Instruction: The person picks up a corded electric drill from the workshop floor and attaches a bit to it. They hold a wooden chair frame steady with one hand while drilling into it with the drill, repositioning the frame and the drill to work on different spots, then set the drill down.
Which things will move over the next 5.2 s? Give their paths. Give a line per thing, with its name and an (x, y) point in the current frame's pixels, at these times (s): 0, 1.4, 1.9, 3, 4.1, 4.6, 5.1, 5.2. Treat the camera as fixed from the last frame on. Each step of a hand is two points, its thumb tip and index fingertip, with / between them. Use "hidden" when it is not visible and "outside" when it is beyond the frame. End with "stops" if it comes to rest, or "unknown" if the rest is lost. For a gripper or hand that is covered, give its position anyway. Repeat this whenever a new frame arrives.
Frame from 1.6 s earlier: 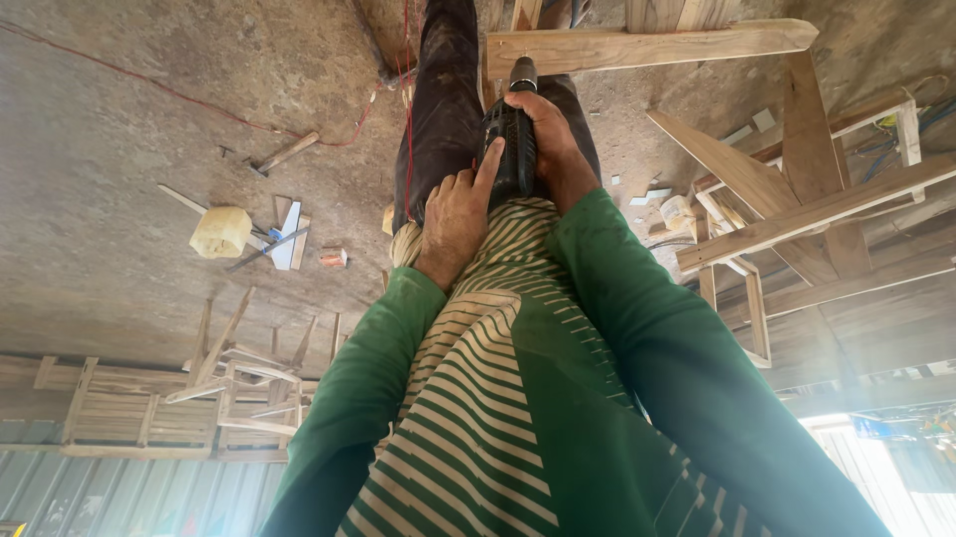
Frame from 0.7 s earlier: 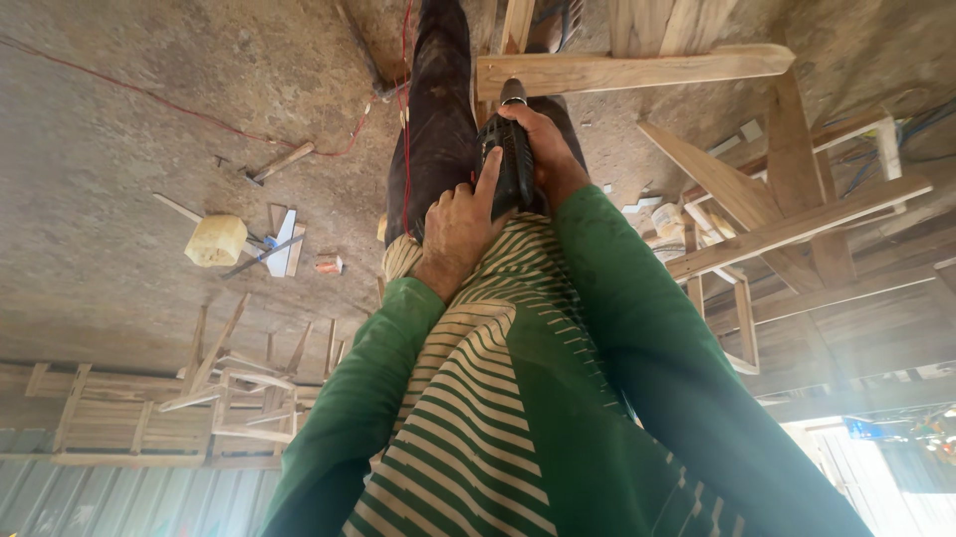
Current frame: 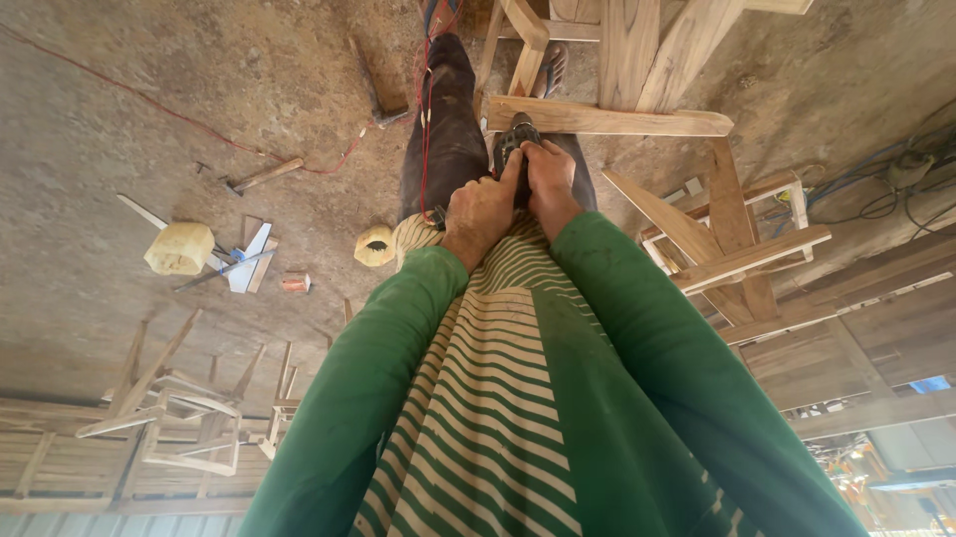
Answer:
black corded electric drill: (512, 152) (509, 137) (504, 142) (508, 281) (404, 274) (392, 272) (411, 262) (415, 261)
left hand: (503, 192)/(515, 148) (503, 179)/(512, 135) (496, 174)/(500, 129) (507, 318)/(480, 296) (402, 280)/(407, 275) (391, 281)/(396, 275) (414, 269)/(419, 266) (422, 267)/(424, 264)
right hand: (525, 143)/(521, 145) (524, 127)/(520, 125) (507, 111)/(500, 121) (507, 228)/(507, 233) unknown

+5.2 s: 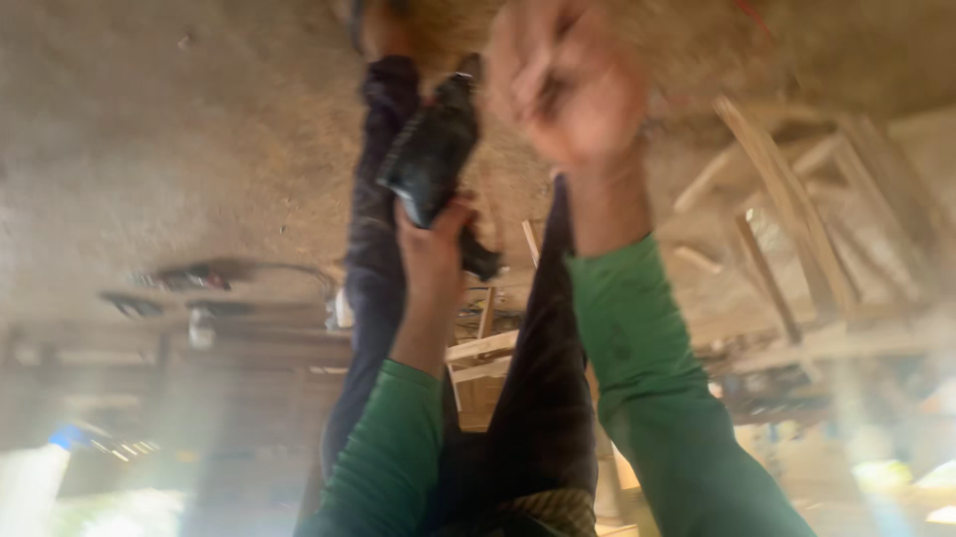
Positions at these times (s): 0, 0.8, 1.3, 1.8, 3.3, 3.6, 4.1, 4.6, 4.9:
black corded electric drill: (433, 152) (670, 425) outside outside outside (900, 411) (913, 418) (905, 406) (894, 392)
bunch of small dark screws: (550, 90) (726, 422) (782, 512) outside hidden hidden hidden hidden hidden
left hand: (466, 202)/(439, 182) (615, 480)/(692, 440) outside outside (939, 492)/outside (911, 485)/outside (921, 474)/outside (907, 463)/outside (900, 449)/(947, 412)
right hand: (569, 58)/(544, 80) (744, 420)/(735, 406) (808, 506)/(808, 500) outside (807, 298)/(816, 293) (849, 348)/(853, 349) (910, 375)/(923, 373) (902, 371)/(909, 364) (896, 360)/(904, 352)

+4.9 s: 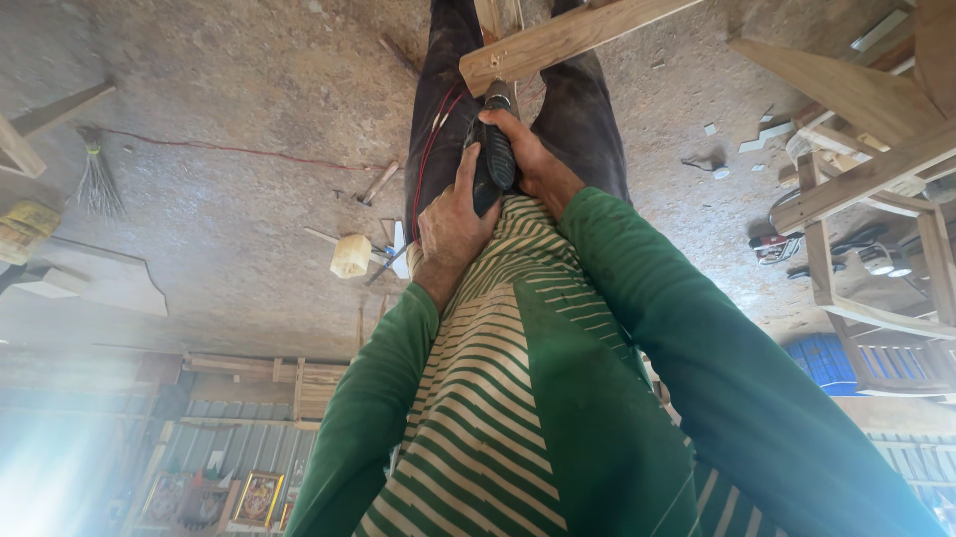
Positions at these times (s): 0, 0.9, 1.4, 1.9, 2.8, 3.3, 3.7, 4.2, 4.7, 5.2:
black corded electric drill: (494, 146) (483, 147) (473, 206) (462, 209) (476, 228) (489, 232) (492, 228) (486, 228) (483, 225) (503, 228)
left hand: (500, 200)/(470, 142) (477, 210)/(457, 152) (467, 255)/(442, 206) (461, 262)/(425, 219) (472, 281)/(433, 237) (483, 283)/(447, 239) (483, 281)/(447, 238) (480, 280)/(442, 238) (478, 281)/(441, 237) (494, 281)/(477, 241)
right hand: (487, 114)/(473, 135) (499, 102)/(500, 130) (573, 97)/(558, 88) (568, 87)/(555, 73) (573, 15)/(554, 39) (544, 3)/(534, 23) outside/(545, 16) (560, 11)/(547, 35) (548, 25)/(536, 47) (526, 32)/(515, 53)

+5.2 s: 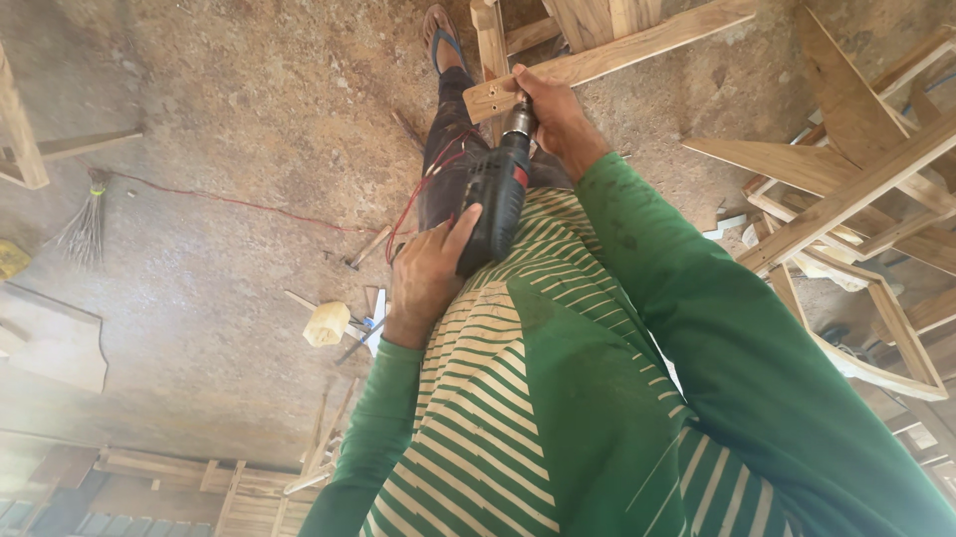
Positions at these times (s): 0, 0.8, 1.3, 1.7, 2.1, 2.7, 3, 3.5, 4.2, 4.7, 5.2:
black corded electric drill: (494, 197) (479, 173) (478, 155) (478, 146) (486, 148) (485, 142) (481, 146) (444, 216) (504, 295) (556, 328) (636, 330)
left hand: (482, 259)/(469, 202) (460, 224)/(445, 159) (486, 185)/(448, 132) (487, 180)/(452, 125) (495, 184)/(463, 129) (497, 176)/(465, 124) (475, 187)/(457, 127) (457, 250)/(420, 216) (521, 312)/(488, 300) (568, 331)/(546, 332) (648, 333)/(632, 337)
right hand: (519, 68)/(509, 87) (497, 114)/(488, 118) (502, 106)/(492, 125) (479, 122)/(469, 146) (488, 119)/(474, 137) (489, 114)/(477, 129) (494, 118)/(481, 138) (589, 133)/(582, 131) (533, 155)/(535, 145) (508, 260)/(508, 257) (476, 313)/(474, 301)

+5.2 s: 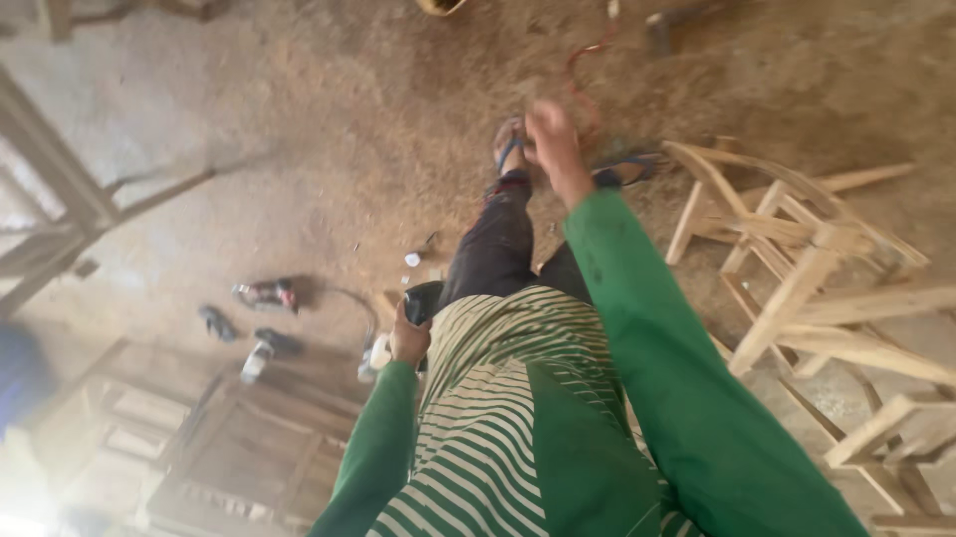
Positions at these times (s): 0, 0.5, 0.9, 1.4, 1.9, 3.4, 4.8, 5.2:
black corded electric drill: (423, 301) (427, 253) (447, 235) (475, 210) (506, 183) (575, 177) (522, 224) (490, 270)
wooden chair frame: (814, 268) (814, 268) (789, 331) (881, 374) (932, 415) (838, 439) outside outside
left hand: (430, 319)/(403, 293) (443, 272)/(435, 229) (470, 211)/(472, 153) (506, 196)/(514, 141) (511, 231)/(510, 180) (599, 208)/(590, 150) (550, 246)/(524, 196) (518, 282)/(483, 243)
right hand: (526, 111)/(529, 98) (705, 280)/(690, 284) (776, 229)/(759, 224) (837, 288)/(832, 270) outside (853, 507)/(849, 496) outside (938, 89)/(947, 78)

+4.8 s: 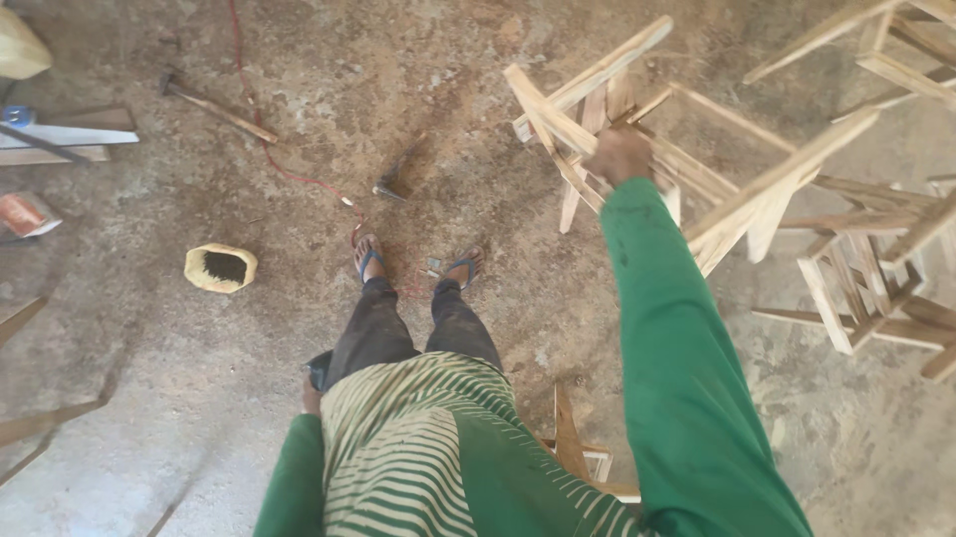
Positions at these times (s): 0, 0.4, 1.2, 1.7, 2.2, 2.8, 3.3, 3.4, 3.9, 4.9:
black corded electric drill: (320, 370) (333, 415) (340, 435) (317, 422) (287, 336) (446, 314) (447, 310) (446, 309) (453, 304) (474, 277)
wooden chair frame: (672, 164) (532, 110) (527, 172) (505, 191) (510, 226) stops
left hand: (346, 369)/(314, 351) (357, 408)/(321, 399) (363, 438)/(327, 428) (339, 430)/(302, 410) (279, 372)/(266, 329) (425, 349)/(441, 297) (429, 344)/(442, 291) (430, 341)/(443, 289) (453, 334)/(455, 280) (471, 304)/(476, 263)
right hand: (578, 162)/(601, 160) (450, 138)/(453, 129) (526, 209)/(532, 212) (487, 200)/(486, 213) (525, 304)/(519, 301) (459, 268)/(442, 267) (454, 269)/(443, 269) (453, 270)/(442, 270) (457, 269)/(445, 270) (480, 270)/(479, 272)

